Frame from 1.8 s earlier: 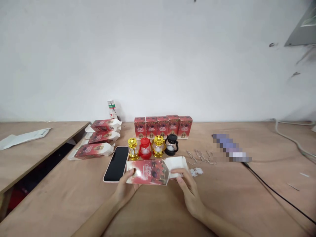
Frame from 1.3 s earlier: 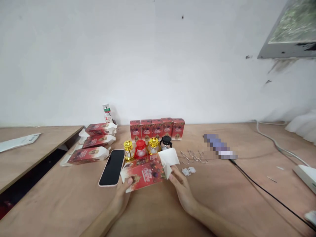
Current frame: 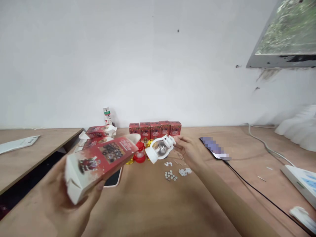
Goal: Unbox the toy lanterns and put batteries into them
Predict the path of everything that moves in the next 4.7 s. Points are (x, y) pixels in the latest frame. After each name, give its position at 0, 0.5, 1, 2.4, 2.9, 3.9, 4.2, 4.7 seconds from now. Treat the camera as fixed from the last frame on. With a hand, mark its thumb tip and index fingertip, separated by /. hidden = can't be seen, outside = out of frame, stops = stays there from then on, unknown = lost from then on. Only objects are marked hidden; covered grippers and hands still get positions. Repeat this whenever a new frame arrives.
red printed lantern box: hidden (123, 170) (130, 163) (75, 158) (89, 144) stops
white toy lantern: (160, 149) (157, 165) (157, 168) (157, 168) (157, 168) (150, 180) (153, 171) (152, 172)
wire lantern handle: hidden hidden hidden hidden hidden hidden (169, 166) (166, 174)
right hand: (173, 138)/(174, 141) (161, 153)/(157, 150) (149, 183)/(155, 171) (173, 177)/(165, 187) (167, 170)/(159, 166) (154, 184)/(152, 166) (173, 173)/(172, 179) (167, 180)/(167, 188)

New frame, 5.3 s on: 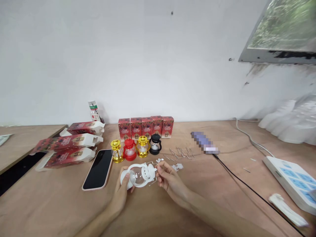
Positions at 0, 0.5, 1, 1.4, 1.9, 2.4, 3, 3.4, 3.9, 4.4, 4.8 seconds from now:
wire lantern handle: (157, 170) (156, 166) (154, 157) (200, 156) (196, 156) (195, 151) hidden hidden hidden (197, 156) (197, 156)
right hand: (157, 166)/(159, 171) (153, 161)/(154, 167) (162, 152)/(161, 159) (201, 157)/(201, 159) (197, 158)/(196, 160) (195, 151)/(195, 155) (197, 149)/(197, 154) (196, 154)/(195, 156) (177, 150)/(176, 152) (173, 152)/(173, 153) (173, 150)/(173, 152)

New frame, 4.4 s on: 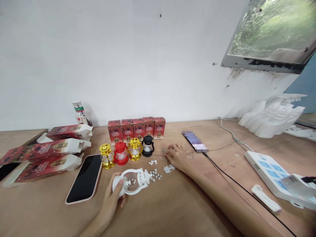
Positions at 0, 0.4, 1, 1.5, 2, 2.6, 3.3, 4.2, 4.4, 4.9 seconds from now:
white toy lantern: (131, 182) (131, 181) (131, 182) (131, 181) (125, 184) (131, 194) (126, 189) (130, 193) stops
left hand: (124, 178)/(122, 176) (125, 177)/(122, 176) (124, 177)/(122, 176) (124, 177)/(122, 176) (127, 186)/(114, 174) (136, 194)/(139, 181) (128, 189)/(130, 178) (133, 191)/(137, 178) stops
right hand: (165, 153)/(166, 155) (166, 151)/(166, 153) (164, 152)/(165, 154) (180, 153)/(178, 154) (176, 164)/(173, 162) (144, 192)/(143, 194) (155, 161)/(154, 165) (143, 193)/(138, 191) (143, 193)/(139, 194) (147, 194)/(146, 202)

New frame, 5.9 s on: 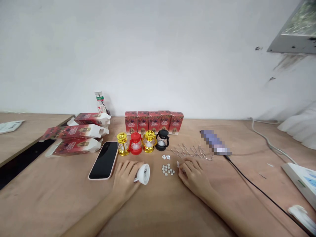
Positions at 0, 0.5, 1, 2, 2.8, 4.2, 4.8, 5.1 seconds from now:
white toy lantern: (138, 172) (138, 175) (139, 175) (140, 174) (140, 173) (140, 163) (131, 165) (122, 161)
left hand: (137, 173)/(143, 164) (142, 174)/(142, 169) (145, 175)/(143, 170) (145, 175)/(143, 171) (143, 174)/(145, 166) (143, 165)/(147, 161) (133, 173)/(139, 163) (126, 162)/(132, 162)
right hand: (182, 168)/(180, 172) (173, 174)/(172, 176) (151, 175)/(148, 176) (152, 175)/(149, 179) (151, 171)/(150, 176) (167, 178)/(163, 173) (151, 174)/(150, 173) (155, 173)/(154, 176)

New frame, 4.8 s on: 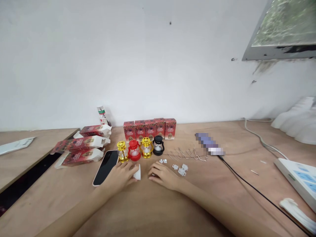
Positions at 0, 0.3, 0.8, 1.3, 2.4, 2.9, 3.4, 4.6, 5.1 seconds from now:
white toy lantern: (131, 170) (123, 167) (119, 162) stops
red printed lantern box: (170, 129) (170, 129) (170, 129) (170, 129) (170, 129) (174, 128) (201, 128) (139, 181) (124, 161)
left hand: (133, 178)/(138, 169) (127, 167)/(132, 168) (130, 177)/(140, 174) (151, 188)/(153, 170) (153, 188)/(155, 168) (166, 189)/(162, 165) (169, 182)/(168, 164) (135, 194)/(140, 179) unknown
right hand: (149, 178)/(149, 177) (153, 176)/(153, 179) (169, 183)/(164, 172) (162, 177)/(157, 168) (181, 125)/(171, 115) (180, 130)/(177, 123) (208, 136)/(216, 125) (163, 187)/(161, 192) (164, 172)/(165, 178)

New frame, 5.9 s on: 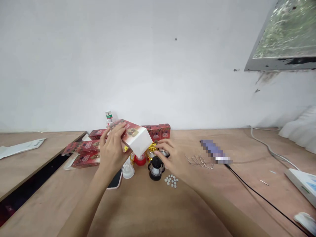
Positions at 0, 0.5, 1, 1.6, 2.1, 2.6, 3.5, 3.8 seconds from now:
red printed lantern box: (131, 136) (142, 145) (141, 142) (134, 147) (82, 154) (84, 152) (88, 148) (88, 148)
black toy lantern: (156, 168) (156, 168) (156, 168) (156, 168) (156, 168) (156, 168) (154, 186) (155, 186)
left hand: (129, 142)/(128, 128) (143, 149)/(145, 136) (140, 145)/(140, 134) (133, 151)/(136, 141) (86, 159)/(86, 146) (94, 159)/(94, 147) (142, 208)/(137, 181) (152, 197)/(149, 185)
right hand: (157, 152)/(156, 152) (154, 160)/(163, 145) (160, 156)/(159, 152) (187, 141)/(172, 154) (209, 139)/(191, 137) (177, 158)/(168, 146) (155, 198)/(155, 172) (167, 183)/(163, 171)

